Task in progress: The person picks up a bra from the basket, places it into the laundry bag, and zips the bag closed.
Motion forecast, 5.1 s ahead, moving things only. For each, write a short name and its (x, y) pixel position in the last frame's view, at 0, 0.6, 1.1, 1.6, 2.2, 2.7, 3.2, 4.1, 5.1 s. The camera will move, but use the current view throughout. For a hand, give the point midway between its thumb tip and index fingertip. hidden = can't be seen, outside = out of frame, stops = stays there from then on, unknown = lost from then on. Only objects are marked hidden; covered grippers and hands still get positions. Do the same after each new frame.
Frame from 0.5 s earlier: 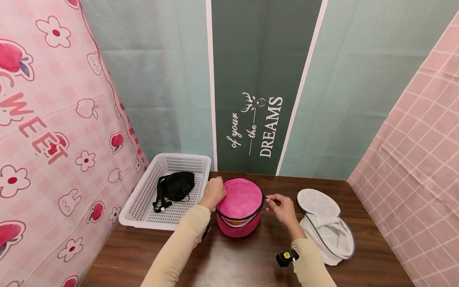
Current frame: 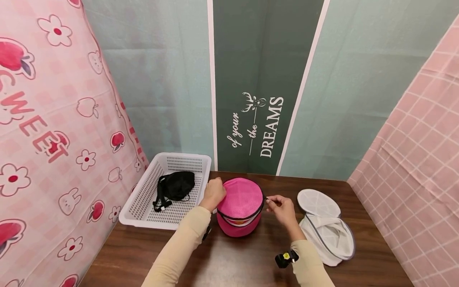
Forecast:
left hand: (226, 188) (236, 185) (262, 188) (261, 194) (257, 192) (248, 188) (242, 184) (228, 183) (226, 185)

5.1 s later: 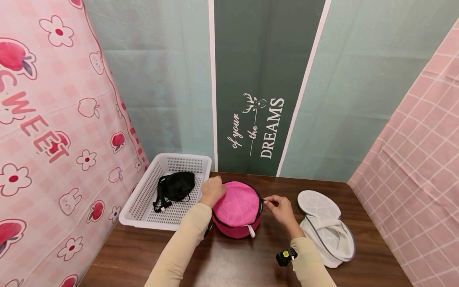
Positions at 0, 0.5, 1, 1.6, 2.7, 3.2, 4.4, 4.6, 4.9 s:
left hand: (226, 186) (247, 186) (260, 194) (258, 195) (245, 186) (238, 184) (232, 183) stops

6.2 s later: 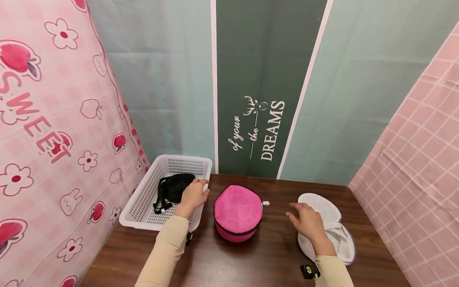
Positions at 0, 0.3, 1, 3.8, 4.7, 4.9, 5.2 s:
white mesh laundry bag: (330, 231) (330, 231) (320, 232) (307, 225) (298, 221) (298, 220) (295, 219)
black bra: (175, 188) (175, 188) (181, 186) hidden (187, 187) stops
left hand: (212, 187) (199, 188) (181, 189) unknown
right hand: (296, 211) (308, 216) (328, 225) (339, 232) (327, 225) (326, 224) (325, 219)

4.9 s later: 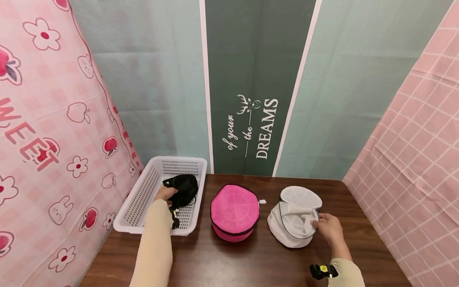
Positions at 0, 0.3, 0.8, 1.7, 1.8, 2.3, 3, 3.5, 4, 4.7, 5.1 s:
white mesh laundry bag: (295, 218) (291, 217) (289, 219) (288, 217) (288, 216) (287, 219) (286, 218) stops
black bra: (183, 189) (184, 188) (185, 188) (185, 187) (186, 187) (186, 186) (187, 180) (185, 176) (195, 175) (216, 173) (227, 173)
right hand: (323, 221) (321, 216) (318, 221) (316, 221) (316, 221) (316, 229) (314, 225) stops

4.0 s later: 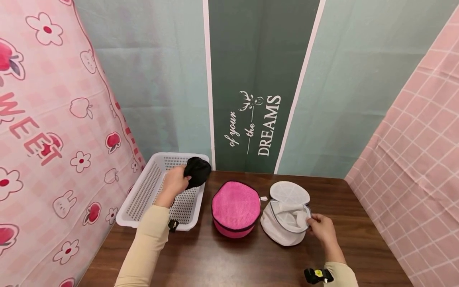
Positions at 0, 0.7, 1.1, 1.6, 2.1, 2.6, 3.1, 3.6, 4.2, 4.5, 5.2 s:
white mesh laundry bag: (287, 215) (286, 214) (286, 214) (285, 214) (285, 215) (284, 219) (284, 223) (286, 225) (287, 225) (288, 226) (284, 217)
black bra: (196, 171) (218, 170) (229, 170) (250, 179) (270, 187) (284, 196) (290, 206) (294, 211) (300, 213) (301, 213) (281, 210)
left hand: (190, 176) (212, 172) (225, 170) (246, 176) (265, 183) (278, 193) (288, 203) (292, 210) (298, 219) stops

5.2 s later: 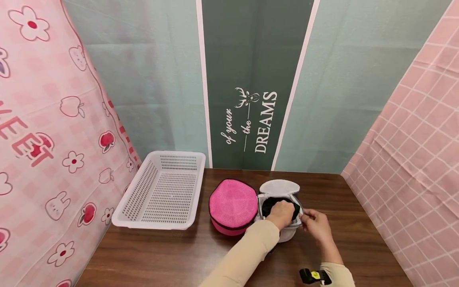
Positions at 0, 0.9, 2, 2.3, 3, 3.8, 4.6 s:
black bra: (278, 207) (285, 211) (287, 210) (286, 211) (283, 213) (283, 213) (279, 213)
left hand: (296, 218) (295, 222) (295, 214) (285, 207) (269, 211) stops
right hand: (307, 217) (308, 215) (310, 214) (311, 214) (313, 215) (312, 214) (287, 217)

